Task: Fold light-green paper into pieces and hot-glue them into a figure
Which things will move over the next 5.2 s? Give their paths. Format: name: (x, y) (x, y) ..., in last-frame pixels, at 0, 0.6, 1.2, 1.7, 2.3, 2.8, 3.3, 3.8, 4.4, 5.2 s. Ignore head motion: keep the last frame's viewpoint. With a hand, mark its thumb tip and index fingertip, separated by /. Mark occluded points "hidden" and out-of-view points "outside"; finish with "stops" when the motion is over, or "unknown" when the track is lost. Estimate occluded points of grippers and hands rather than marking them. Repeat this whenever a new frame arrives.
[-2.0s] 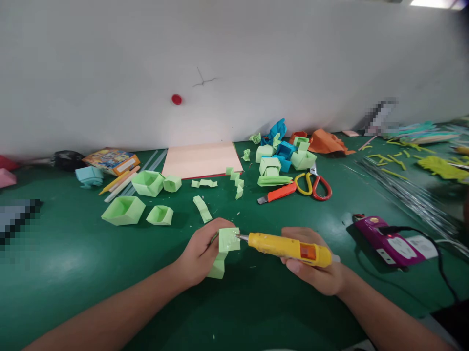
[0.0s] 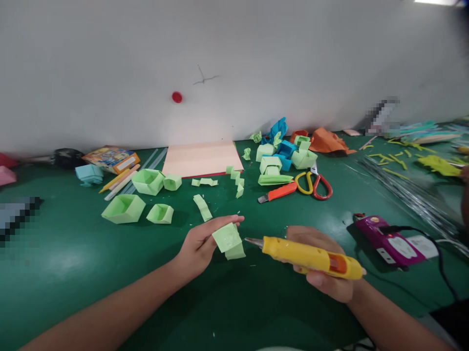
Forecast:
yellow hot glue gun: (309, 257) (319, 210) (314, 254) (306, 269) stops
light-green zigzag folded paper strip: (229, 241) (222, 233) (221, 230) (217, 235) (216, 247) (216, 207) (190, 204) (179, 208) (178, 208) (174, 214)
small light-green paper box: (160, 214) (160, 214) (160, 214) (160, 214) (160, 214) (160, 214) (160, 214) (177, 233) (185, 259) (185, 259)
large light-green paper box: (124, 209) (124, 209) (124, 209) (124, 209) (124, 209) (124, 209) (124, 209) (124, 209) (124, 209) (185, 227)
left hand: (223, 231)/(238, 218) (218, 228)/(228, 212) (214, 226)/(226, 210) (211, 230)/(217, 208) (209, 231)/(209, 210) (188, 236)/(197, 223) (161, 226)/(147, 204) (179, 242)/(175, 230) (121, 213)/(93, 193) (166, 238)/(172, 225)
right hand: (313, 277)/(298, 272) (300, 216)/(296, 209) (325, 265)/(308, 244) (246, 241)/(229, 214) (210, 234)/(209, 231) (218, 200)/(217, 203) (189, 199)/(197, 202) (176, 203)/(187, 206) (175, 203)/(187, 206) (172, 207)/(183, 204)

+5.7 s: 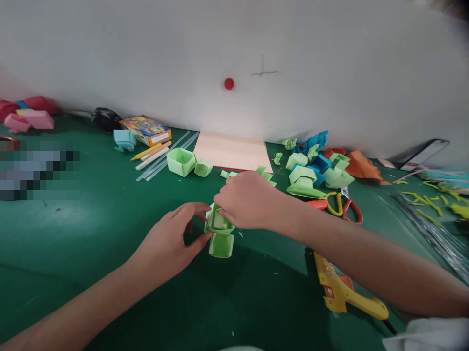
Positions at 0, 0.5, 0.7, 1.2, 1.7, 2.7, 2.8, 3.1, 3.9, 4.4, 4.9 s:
light-green zigzag folded paper strip: (217, 216) (215, 214) (214, 217) (212, 221) (212, 221) (215, 217) (215, 217) (215, 212) (233, 193) (222, 193) (227, 201)
left hand: (206, 232)/(208, 214) (204, 230)/(216, 226) (204, 232)/(219, 234) (203, 236)/(222, 235) (203, 234)/(221, 234) (201, 235)/(222, 233) (201, 235)/(222, 232) (210, 235)/(217, 229) (227, 227)/(219, 222) (221, 227)/(212, 225) (219, 225)/(218, 224)
right hand: (226, 207)/(234, 212) (226, 211)/(227, 215) (227, 214)/(227, 217) (223, 211)/(226, 216) (218, 213)/(219, 211) (224, 210)/(223, 212) (226, 210)/(225, 212) (221, 212)/(223, 211) (246, 193)/(243, 192) (235, 193)/(236, 194) (237, 204)/(236, 205)

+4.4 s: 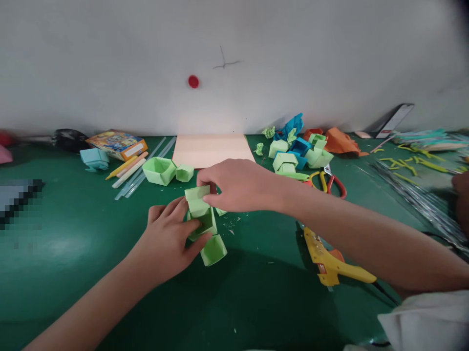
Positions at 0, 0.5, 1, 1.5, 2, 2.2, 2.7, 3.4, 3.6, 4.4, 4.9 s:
light-green zigzag folded paper strip: (198, 200) (203, 207) (226, 214) (238, 237) (253, 224) (255, 226) (255, 227) (253, 227) (253, 227) (255, 219) (260, 223)
large light-green paper box: (204, 223) (203, 226) (213, 232) (219, 235) (243, 240) (245, 241) (245, 241) (243, 240) (243, 239) (240, 234) (241, 231)
left hand: (207, 232)/(200, 232) (205, 231)/(205, 229) (217, 235)/(204, 233) (226, 243)/(210, 239) (235, 250)/(237, 243) (243, 251)/(244, 244) (242, 251)/(244, 248) (238, 246)/(236, 242) (238, 245)/(234, 236) (229, 241)/(231, 218) (231, 239)/(231, 209)
right hand: (211, 197)/(213, 198) (214, 208)/(214, 209) (242, 220)/(238, 213) (252, 242)/(251, 240) (264, 227)/(265, 225) (264, 231)/(262, 229) (264, 233)/(265, 233) (264, 233)/(262, 232) (264, 234)/(264, 232) (265, 222)/(265, 219) (271, 231)/(272, 227)

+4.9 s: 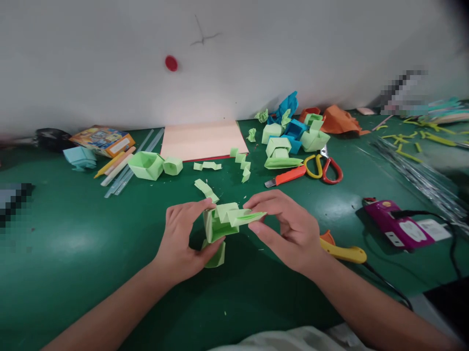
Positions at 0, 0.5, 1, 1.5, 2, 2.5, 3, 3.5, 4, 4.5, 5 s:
yellow hot glue gun: (331, 249) (331, 249) (331, 249) (331, 249) (331, 249) (331, 249) (331, 249) (318, 227) (259, 214) (263, 216) (258, 222)
light-green zigzag folded paper strip: (239, 216) (235, 216) (237, 220) (231, 225) (229, 223) (226, 225) (230, 230) (222, 223) (228, 228) stops
large light-green paper box: (219, 225) (223, 228) (227, 233) (226, 237) (228, 237) (229, 241) stops
left hand: (217, 231)/(212, 202) (223, 239)/(218, 201) (216, 238)/(219, 210) (217, 237)/(222, 213) (218, 235)/(222, 219) (224, 229)/(224, 233) (225, 229)/(217, 246) (217, 222)/(227, 219) (223, 228)/(219, 241) (223, 228)/(225, 235) (221, 229)/(226, 233)
right hand: (251, 223)/(250, 220) (245, 222)/(245, 221) (244, 226)/(246, 223) (240, 225)/(245, 226) (237, 225)/(239, 226) (232, 228)/(236, 230) (330, 252)/(329, 223) (324, 231)/(319, 216) (285, 240)/(263, 214) (277, 240)/(259, 238) (274, 246)/(260, 242)

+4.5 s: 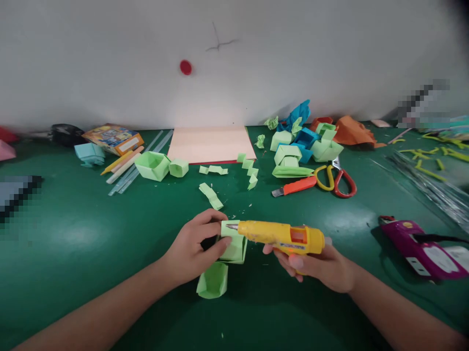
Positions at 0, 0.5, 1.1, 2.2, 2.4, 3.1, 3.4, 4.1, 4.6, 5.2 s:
yellow hot glue gun: (281, 236) (276, 244) (276, 247) (280, 253) (280, 254) (286, 258) (293, 260) (301, 261) stops
right hand: (287, 258)/(266, 253) (284, 265)/(267, 258) (285, 266)/(271, 263) (287, 266)/(274, 265) (285, 267)/(275, 266) (287, 270)/(277, 269) (286, 271)/(278, 270) (288, 272)/(280, 269) stops

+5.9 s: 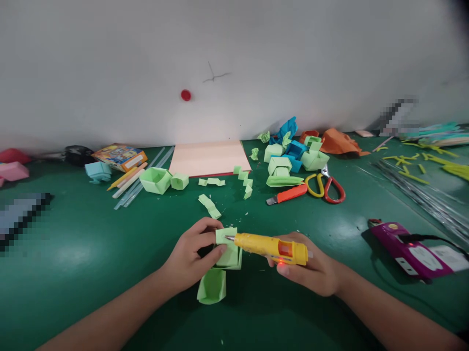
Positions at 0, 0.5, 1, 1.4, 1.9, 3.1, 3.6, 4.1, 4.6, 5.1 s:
right hand: (278, 269)/(276, 272) (279, 268)/(280, 273) (278, 267)/(280, 271) (278, 268)/(282, 272) (278, 268)/(282, 272) (278, 267)/(284, 271) (279, 266)/(286, 272) stops

